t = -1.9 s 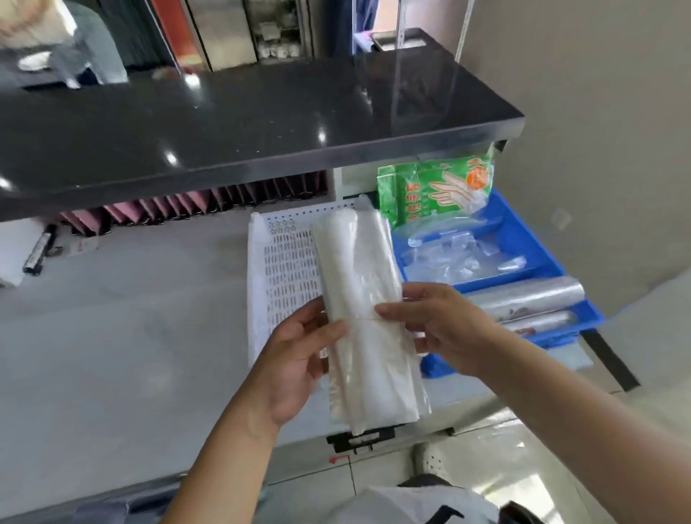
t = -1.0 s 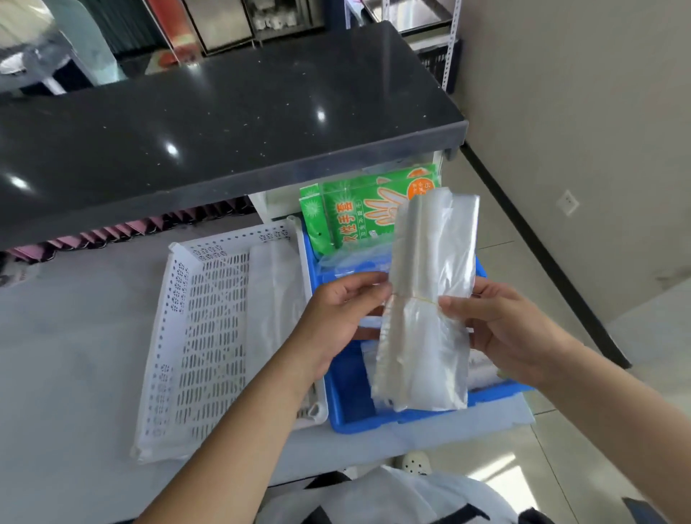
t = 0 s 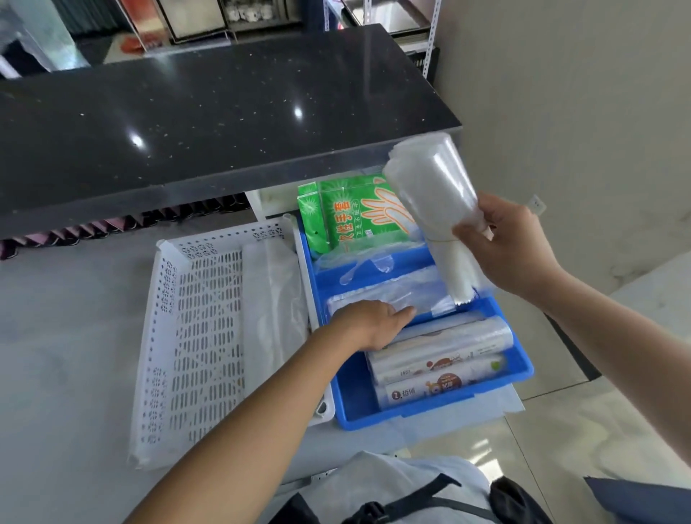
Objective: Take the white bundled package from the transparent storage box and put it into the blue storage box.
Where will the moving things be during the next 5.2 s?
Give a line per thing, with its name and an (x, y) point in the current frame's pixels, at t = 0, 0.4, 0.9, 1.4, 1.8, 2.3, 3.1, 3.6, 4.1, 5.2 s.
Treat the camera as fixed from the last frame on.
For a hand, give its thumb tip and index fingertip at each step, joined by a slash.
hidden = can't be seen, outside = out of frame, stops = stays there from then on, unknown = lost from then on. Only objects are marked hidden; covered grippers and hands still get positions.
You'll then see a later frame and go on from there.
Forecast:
shiny translucent bundle of plastic bags: (445, 227) (413, 229) (473, 215) (476, 222) (477, 225) (476, 227) (475, 228) (473, 227) (471, 230) (399, 232)
loose clear disposable gloves: (365, 257) (365, 257) (391, 248) (386, 242) (374, 240) (369, 238) (371, 233) (369, 229) (366, 242) (354, 238)
left hand: (413, 307)/(393, 314) (411, 326)/(393, 310) (357, 254)/(379, 255) (342, 249)/(360, 226) (386, 283)/(379, 272) (348, 208)/(348, 208) (369, 262)/(367, 249) (377, 250)/(375, 256) (370, 250)/(366, 259) (382, 317)/(377, 285)
right hand: (460, 226)/(474, 229) (427, 234)/(424, 215) (488, 221)/(492, 221) (491, 234)/(502, 235) (491, 236)/(498, 236) (491, 241)/(491, 234) (492, 240)/(493, 229) (489, 240)/(489, 230) (486, 242)/(490, 236) (429, 238)/(416, 214)

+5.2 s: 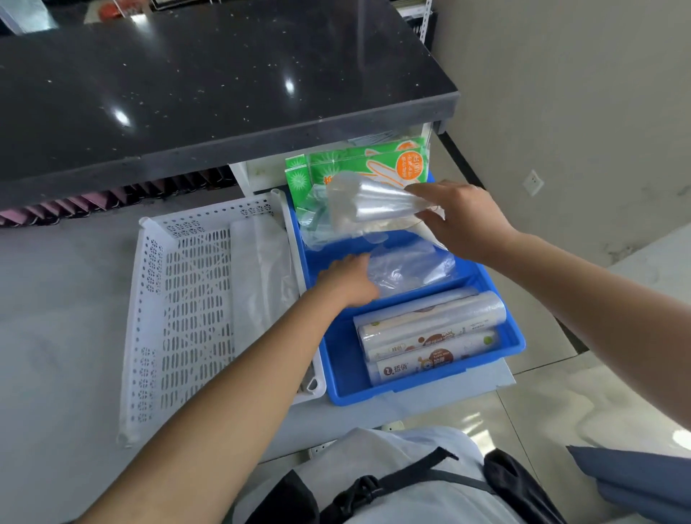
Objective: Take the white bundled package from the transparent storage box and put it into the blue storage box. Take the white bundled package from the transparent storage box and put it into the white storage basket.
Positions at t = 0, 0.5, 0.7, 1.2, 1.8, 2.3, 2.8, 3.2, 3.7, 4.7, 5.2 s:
shiny translucent bundle of plastic bags: (391, 205) (380, 251) (374, 257) (387, 257) stops
left hand: (373, 294)/(369, 261) (407, 296)/(382, 279) (401, 302)/(379, 277) (332, 258)/(352, 239) (336, 263)/(345, 241) (331, 293)/(328, 259) outside outside outside outside outside
right hand: (421, 211)/(407, 186) (389, 239)/(367, 228) (381, 243)/(362, 231) (396, 240)/(397, 213) (429, 213)/(419, 213) (426, 240)/(419, 210) outside/(162, 518) outside outside outside outside

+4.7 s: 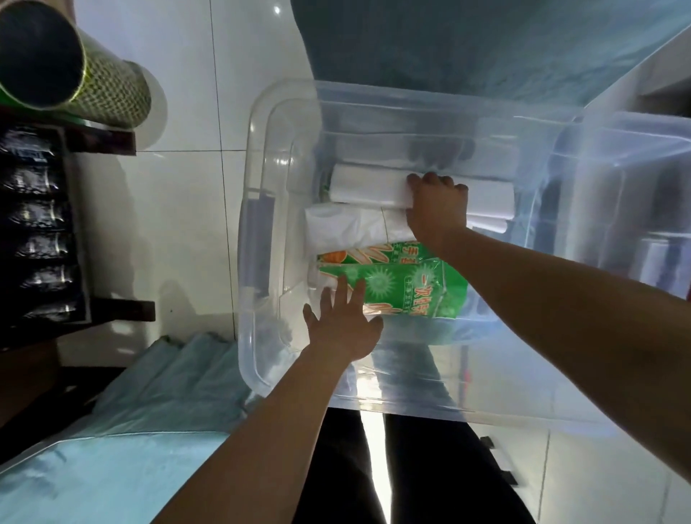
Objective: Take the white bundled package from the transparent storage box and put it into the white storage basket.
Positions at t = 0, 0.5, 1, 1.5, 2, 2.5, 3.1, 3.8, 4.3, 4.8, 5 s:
white rubber-banded bundle of bags: (416, 190) (450, 187) (577, 256) (613, 276) outside hidden hidden hidden hidden outside outside
white rubber-banded bundle of bags: (383, 226) (383, 226) (398, 220) (408, 225) (480, 240) hidden hidden hidden hidden hidden hidden
left hand: (378, 313)/(360, 276) (355, 275)/(365, 253) (384, 233)/(391, 198) (390, 234)/(399, 216) (494, 275)/(501, 202) unknown
right hand: (422, 209)/(419, 185) (477, 205)/(471, 201) (582, 297)/(578, 286) (619, 324)/(624, 303) outside unknown

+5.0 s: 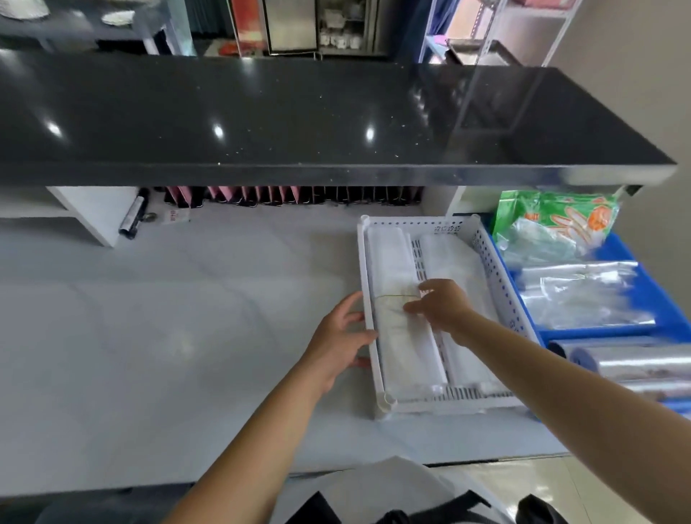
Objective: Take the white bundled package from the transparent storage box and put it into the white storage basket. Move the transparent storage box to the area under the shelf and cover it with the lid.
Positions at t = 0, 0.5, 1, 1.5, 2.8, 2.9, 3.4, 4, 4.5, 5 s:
white rubber-banded bundle of bags: (401, 308) (398, 307) (397, 308) (423, 309) hidden hidden hidden hidden hidden hidden
left hand: (376, 333)/(369, 293) (376, 335)/(366, 291) (377, 334)/(370, 291) (349, 391)/(317, 353) outside outside outside outside outside outside
right hand: (401, 305)/(417, 286) (409, 315)/(412, 283) (403, 314)/(388, 285) (396, 392)/(387, 342) outside outside/(184, 495) outside/(164, 496) outside outside outside

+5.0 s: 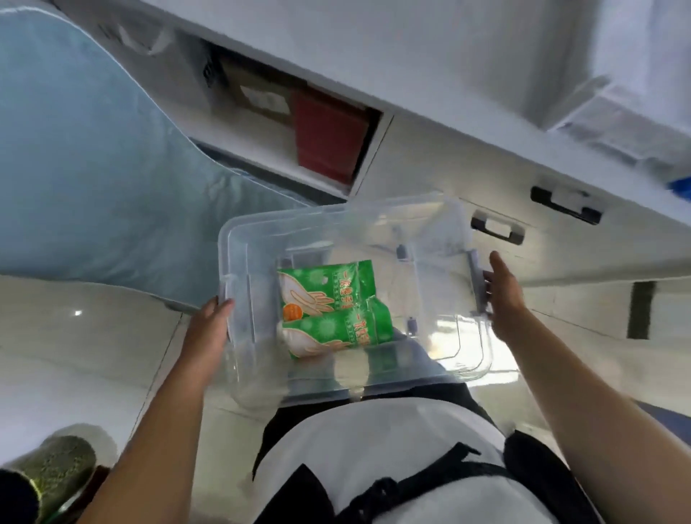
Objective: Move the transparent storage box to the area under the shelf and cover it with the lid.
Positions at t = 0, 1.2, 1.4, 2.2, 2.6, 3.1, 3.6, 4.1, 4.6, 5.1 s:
transparent storage box: (354, 300) outside outside outside outside outside outside outside outside outside
left hand: (228, 301)/(233, 302) (632, 349)/(619, 347) outside/(669, 345) outside outside outside outside outside outside outside
right hand: (483, 253)/(466, 275) outside outside outside outside outside outside outside outside outside

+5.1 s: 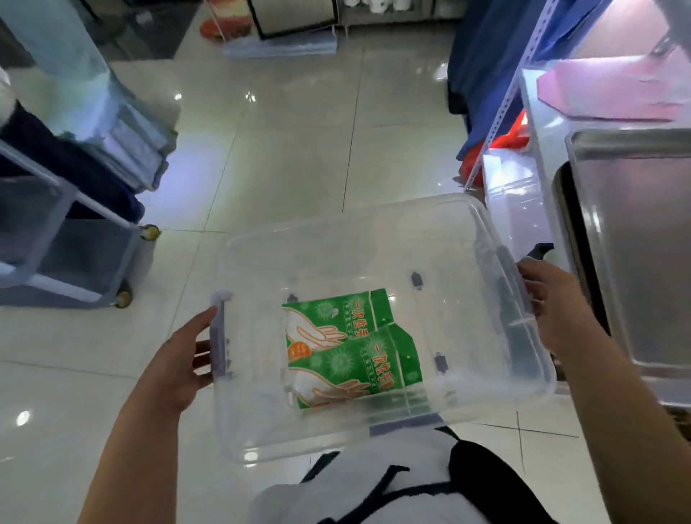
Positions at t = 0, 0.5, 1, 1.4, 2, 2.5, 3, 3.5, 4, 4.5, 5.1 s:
transparent storage box: (378, 330) (379, 209) (404, 146) (416, 158) (378, 188) (402, 233) (403, 235) stops
transparent box lid: hidden hidden hidden hidden (514, 211) (514, 211) (514, 211) (514, 204) (463, 195) (438, 161) (448, 171)
left hand: (218, 308)/(223, 320) (272, 135)/(273, 149) (349, 35)/(347, 49) (392, 50)/(385, 63) (400, 108)/(392, 115) (419, 166)/(411, 170) (456, 188)/(472, 181) (477, 193)/(484, 196) (433, 185)/(439, 183) (411, 139)/(410, 135) (409, 130)/(424, 123)
right hand: (519, 263)/(506, 277) (480, 135)/(469, 136) (483, 106)/(479, 110) (488, 136)/(484, 142) (390, 195)/(394, 202) (408, 255)/(402, 258) (425, 261)/(417, 269) (422, 257)/(433, 266) (432, 225)/(446, 233) (438, 222)/(448, 233) (436, 237)/(437, 236)

